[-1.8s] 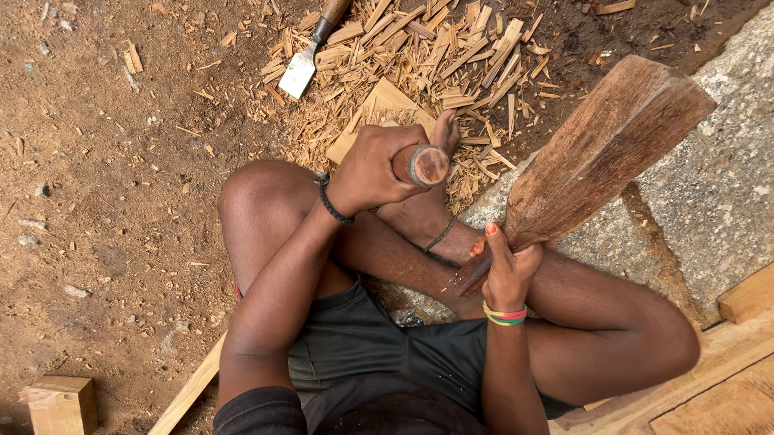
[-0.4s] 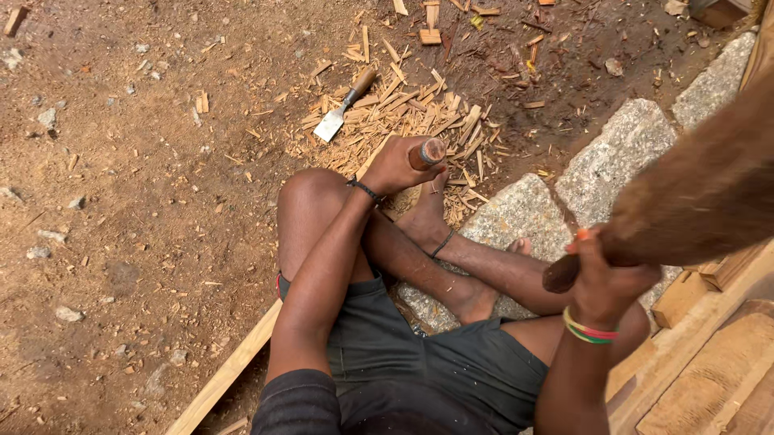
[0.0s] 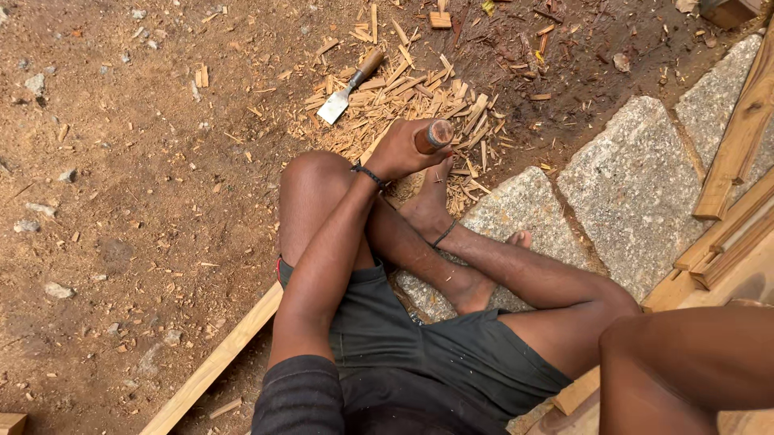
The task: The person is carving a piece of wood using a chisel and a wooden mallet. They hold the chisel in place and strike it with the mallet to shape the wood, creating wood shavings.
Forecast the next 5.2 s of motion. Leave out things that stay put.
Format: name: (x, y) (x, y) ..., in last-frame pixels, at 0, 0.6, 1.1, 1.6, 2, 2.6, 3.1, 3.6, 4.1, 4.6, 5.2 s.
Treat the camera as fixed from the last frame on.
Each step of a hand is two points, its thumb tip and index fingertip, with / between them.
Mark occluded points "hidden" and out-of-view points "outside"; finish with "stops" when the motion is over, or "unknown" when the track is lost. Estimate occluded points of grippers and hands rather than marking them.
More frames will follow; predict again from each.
wooden mallet: (653, 189) (590, 183) (579, 172) (567, 161) (535, 159) (493, 157) (493, 155) (493, 153) (498, 222) (485, 223) (483, 222)
narrow chisel with metal-ringed handle: (424, 143) (420, 151) (422, 147) (419, 160) (419, 150) (417, 147) (414, 151) (414, 154) (428, 135) (413, 159) (370, 94)
left hand: (451, 158)/(444, 141) (451, 166)/(445, 149) (451, 162)/(444, 145) (449, 175)/(442, 158) (445, 166)/(438, 150) (441, 165)/(435, 148) (438, 166)/(431, 150) (438, 169)/(425, 156) (444, 156)/(432, 144) (438, 150)/(427, 147) (403, 99)/(390, 97)
right hand: (548, 242)/(567, 235) (530, 242)/(556, 235) (476, 221)/(495, 204) (514, 240)/(531, 231) (488, 237)/(507, 223) (495, 235)/(517, 215) (382, 193)/(429, 148) (507, 223)/(526, 211) (461, 280)/(461, 279) (452, 276)/(454, 273) (451, 268)/(449, 268)

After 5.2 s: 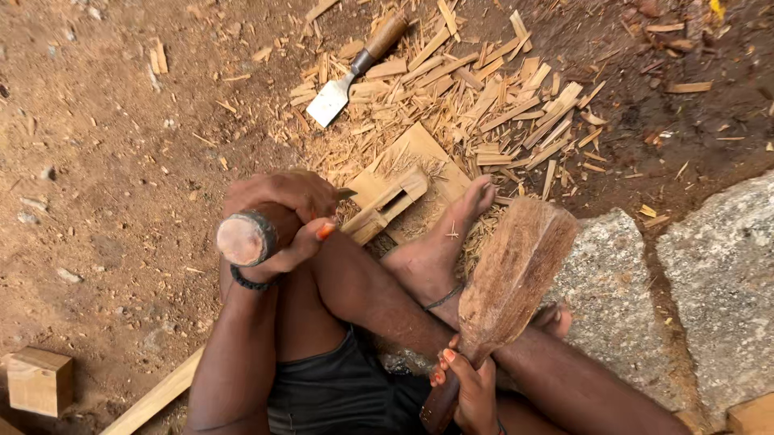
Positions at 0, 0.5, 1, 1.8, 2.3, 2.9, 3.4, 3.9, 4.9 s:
wooden mallet: (508, 288) (515, 280) (504, 296) (532, 285) (594, 302) (473, 278) (530, 329) (501, 315) (514, 312)
narrow chisel with metal-ringed handle: (276, 225) (339, 212) (394, 217) (423, 227) (438, 233) (400, 219) (362, 206) (419, 203) (447, 224)
left hand: (339, 220)/(317, 219) (389, 229)/(372, 221) (428, 246)/(410, 232) (455, 314)/(456, 268) (455, 265)/(454, 240) (435, 250)/(436, 224) (418, 213)/(397, 203) (457, 236)/(427, 160) (495, 278)/(489, 228)
right hand: (450, 349)/(451, 342) (451, 342)/(456, 334) (454, 355)/(459, 350) (581, 394)/(627, 386) (562, 405)/(599, 400) (513, 374)/(553, 367) (473, 377)/(481, 376) (464, 368)/(472, 361) (472, 368)/(481, 364)

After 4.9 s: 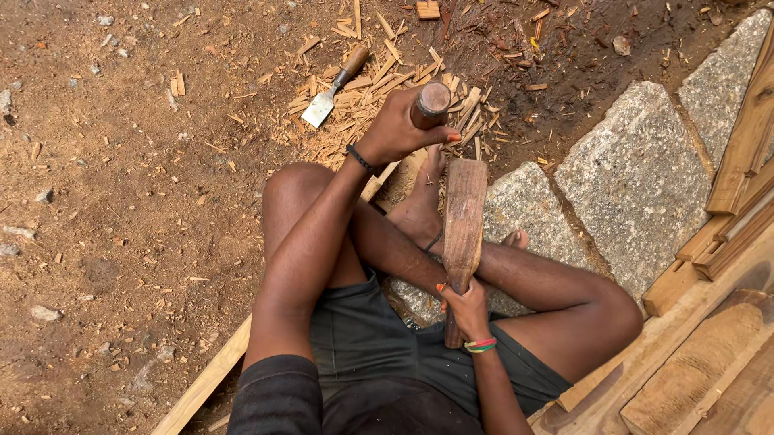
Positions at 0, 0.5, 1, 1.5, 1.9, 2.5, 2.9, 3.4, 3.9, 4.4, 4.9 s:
wooden mallet: (463, 232) (466, 229) (468, 225) (469, 224) (469, 225) (471, 222) (478, 219) (646, 187) (623, 175) (596, 215) (573, 210)
narrow chisel with metal-ringed handle: (422, 116) (450, 143) (451, 133) (445, 126) (453, 117) (452, 113) (433, 103) (437, 125) (414, 125) (439, 141) (445, 161)
left hand: (457, 142)/(447, 118) (470, 161)/(471, 136) (473, 154)/(473, 128) (467, 146)/(467, 120) (474, 134)/(471, 111) (473, 133)/(471, 108) (461, 121)/(458, 91) (460, 142)/(457, 119) (445, 144)/(441, 123) (458, 162)/(457, 138) (472, 168)/(464, 146)
right hand: (441, 286)/(447, 283) (443, 280)/(449, 280) (443, 277)/(450, 277) (443, 276)/(449, 278) (442, 276)/(449, 278) (445, 275)/(451, 276) (453, 274)/(461, 273) (538, 220)/(556, 229) (539, 250)/(550, 253) (523, 276)/(527, 278) (511, 271)/(518, 276)

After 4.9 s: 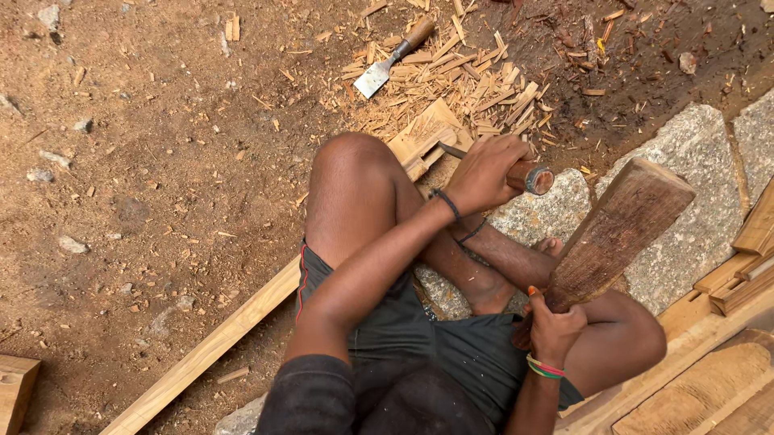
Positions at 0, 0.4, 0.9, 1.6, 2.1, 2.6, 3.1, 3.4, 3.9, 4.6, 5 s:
wooden mallet: (611, 242) (630, 260) (598, 252) (594, 257) (570, 248) (575, 248) (664, 233) (731, 293) (753, 320) (732, 239) (698, 224)
narrow chisel with metal-ringed handle: (502, 172) (503, 174) (503, 173) (512, 202) (510, 204) (513, 203) (507, 164) (510, 161) (506, 155) (506, 166) (509, 172)
left hand: (527, 184)/(525, 161) (527, 168)/(520, 161) (529, 173)/(519, 168) (541, 207)/(527, 202) (543, 218)/(523, 209) (545, 213)/(530, 207) (532, 167)/(525, 150) (538, 162)/(526, 143) (532, 158)/(522, 140) (530, 169)/(519, 155) (536, 170)/(525, 168)
right hand: (535, 289)/(541, 295) (545, 294)/(551, 299) (533, 292)/(540, 300) (529, 297)/(542, 305) (522, 294)/(540, 305) (524, 293)/(541, 300) (571, 287)/(585, 295) (621, 264)/(657, 265) (715, 285)/(752, 296) (619, 273)/(626, 281) (595, 283)/(602, 293)

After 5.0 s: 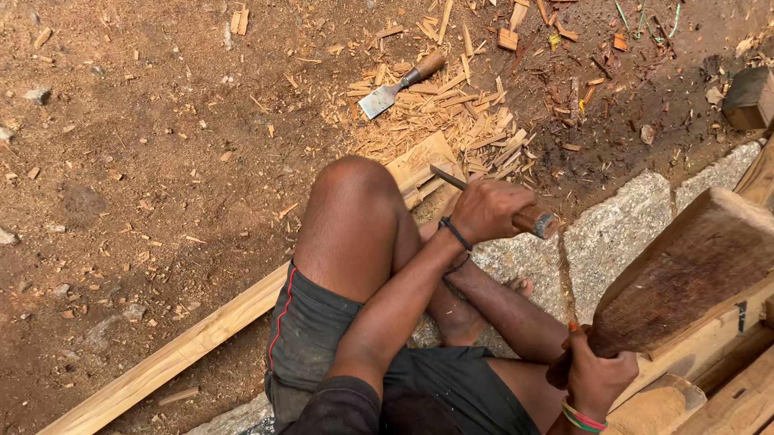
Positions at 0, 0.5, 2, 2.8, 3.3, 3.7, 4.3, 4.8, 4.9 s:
wooden mallet: (671, 280) (628, 269) (536, 250) (503, 294) (496, 290) (490, 288) (490, 281) stops
narrow chisel with metal-ringed handle: (504, 208) (498, 226) (485, 199) (376, 124) (380, 151) stops
wide flat chisel with wooden handle: (400, 86) (400, 86) (400, 86) (400, 86) (395, 97) (395, 98) (488, 151) (486, 142) (491, 139)
left hand: (537, 213)/(528, 210) (538, 234)/(521, 231) (503, 197)/(495, 182) (373, 140)/(362, 99) (410, 100)/(401, 67) (397, 103)/(396, 70) (472, 157)/(486, 141) (473, 158)/(484, 140) (481, 160)/(485, 141)
right hand: (576, 324)/(581, 333) (566, 321)/(591, 325) (520, 317)/(540, 309) (471, 332)/(475, 333) (464, 324)/(469, 326) (463, 323)/(468, 324) (463, 318)/(469, 317) stops

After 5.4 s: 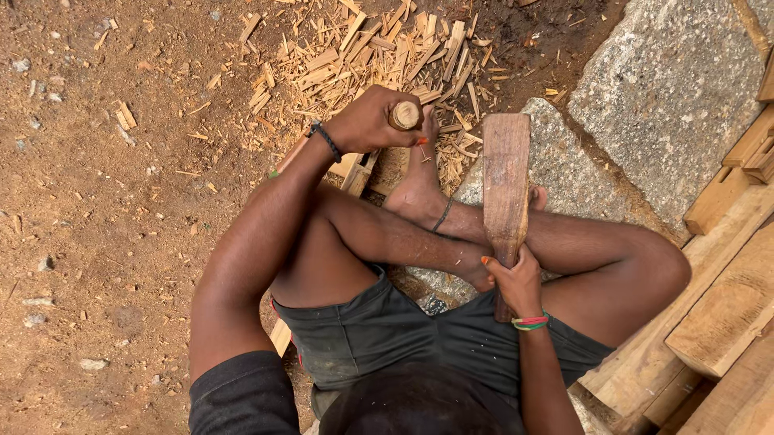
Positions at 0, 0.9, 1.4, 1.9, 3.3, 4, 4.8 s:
wooden mallet: (505, 199) (503, 198) (519, 191) (438, 152) (628, 206) (542, 165) (582, 122)
wide flat chisel with wooden handle: (398, 120) (394, 121) (402, 147) hidden (388, 142) (335, 98) (382, 139)
left hand: (420, 146)/(415, 131) (413, 148)/(410, 135) (408, 166)/(421, 142) (397, 161)/(406, 146) (405, 167)/(401, 149) (368, 115)/(353, 112) (399, 155)/(399, 140)
right hand: (487, 257)/(498, 251) (485, 257)/(499, 256) (491, 257)/(508, 249) (480, 230)/(503, 216) (501, 231)/(522, 212) (464, 216)/(485, 203) (489, 189)/(515, 173)

